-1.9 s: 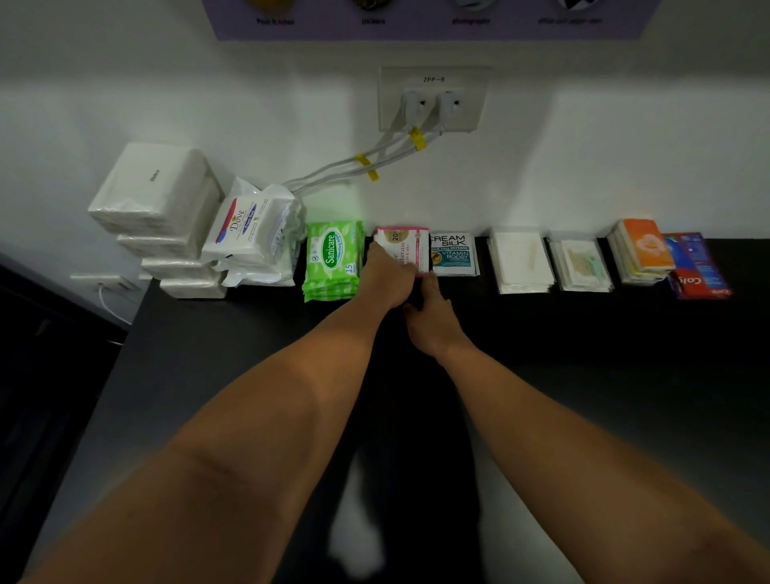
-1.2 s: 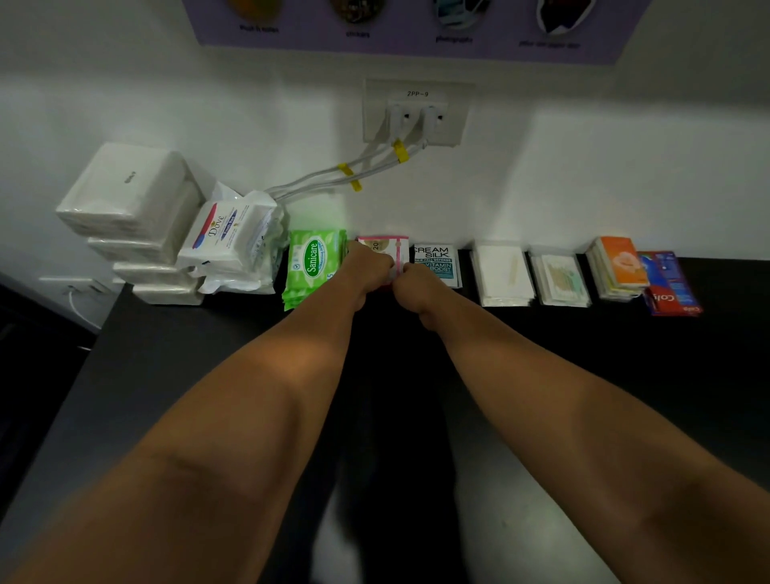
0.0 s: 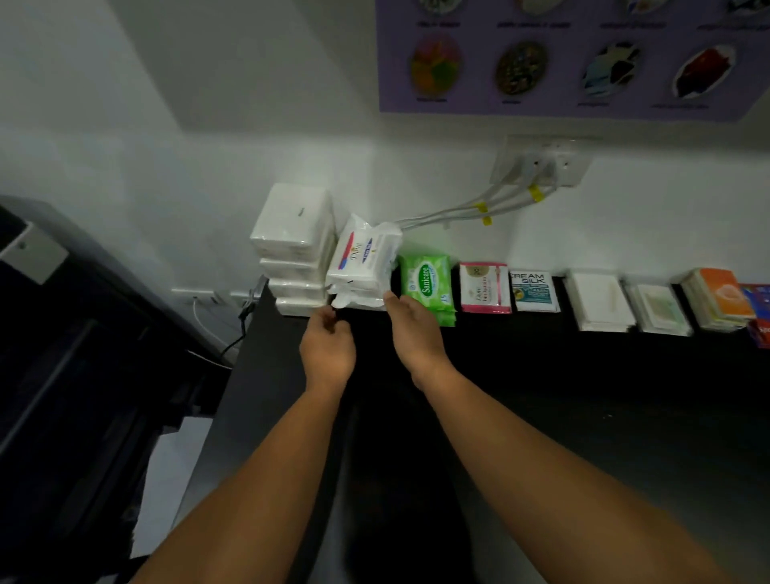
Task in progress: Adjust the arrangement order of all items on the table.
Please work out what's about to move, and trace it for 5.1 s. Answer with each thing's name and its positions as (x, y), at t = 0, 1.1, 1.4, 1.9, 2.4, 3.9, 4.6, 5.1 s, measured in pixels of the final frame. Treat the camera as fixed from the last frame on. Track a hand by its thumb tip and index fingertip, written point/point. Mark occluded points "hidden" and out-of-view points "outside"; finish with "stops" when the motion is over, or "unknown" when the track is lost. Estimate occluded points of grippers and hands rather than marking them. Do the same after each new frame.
stack of white wipe packs: (362, 265) (364, 267) (360, 283) stops
stack of white tissue packs: (296, 247) (296, 247) (296, 247) (294, 246) (304, 248) (267, 307) (262, 261) (269, 245)
left hand: (340, 325)/(343, 312) (335, 285)/(349, 282) (324, 309)/(346, 311) (259, 274)/(277, 275) (256, 254)/(298, 261) (200, 299)/(249, 303) (215, 250)/(263, 254) (224, 231)/(268, 236)
right hand: (379, 291)/(384, 319) (363, 266)/(361, 277) (366, 278)/(362, 294) (283, 290)/(306, 283) (328, 262)/(329, 263) (307, 312)/(277, 311) (282, 249)/(258, 260) (286, 232)/(263, 244)

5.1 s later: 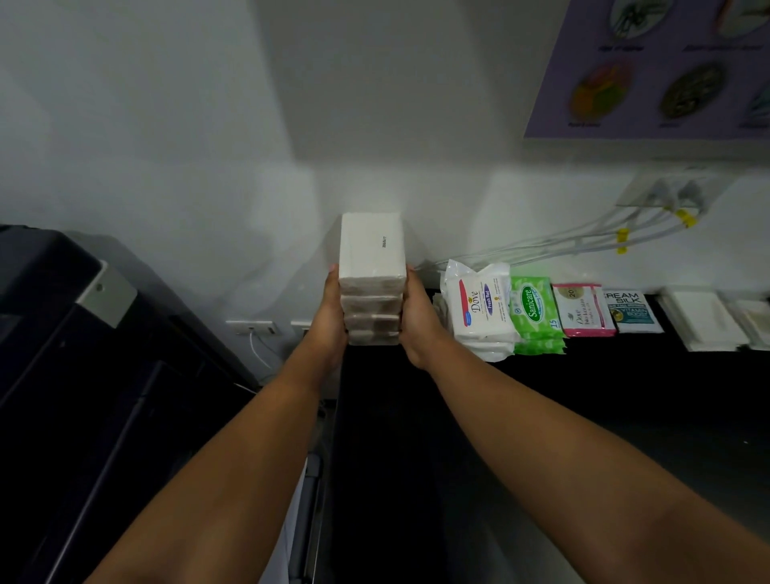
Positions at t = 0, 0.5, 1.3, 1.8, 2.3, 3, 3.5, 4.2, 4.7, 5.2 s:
stack of white wipe packs: (479, 309) (479, 309) (482, 310) (474, 298) (465, 302) (465, 362) (459, 352) (458, 318) (454, 279) (456, 287)
left hand: (337, 265)/(376, 268) (322, 268)/(363, 273) (459, 326)/(452, 329) (475, 299)/(470, 294) (445, 290)/(471, 299) (448, 353)/(469, 363) (456, 346)/(469, 355) (451, 338)/(455, 332) (451, 285)/(452, 289) (460, 312)/(425, 306)
right hand: (401, 263)/(367, 275) (414, 267)/(373, 277) (518, 327)/(508, 331) (490, 300)/(473, 298) (477, 290)/(461, 300) (487, 355)/(467, 353) (479, 337)/(471, 331) (478, 334)/(463, 326) (471, 286)/(456, 289) (501, 298)/(488, 312)

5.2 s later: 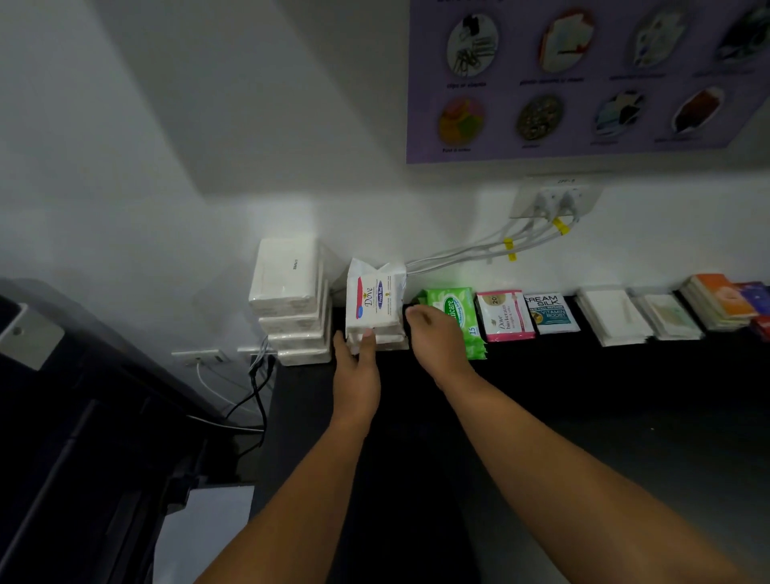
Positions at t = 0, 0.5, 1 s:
left hand: (370, 327)/(346, 325) (436, 372)/(418, 357) (454, 350)/(454, 343)
right hand: (411, 312)/(403, 325) (490, 342)/(492, 333) (469, 356)/(457, 339)

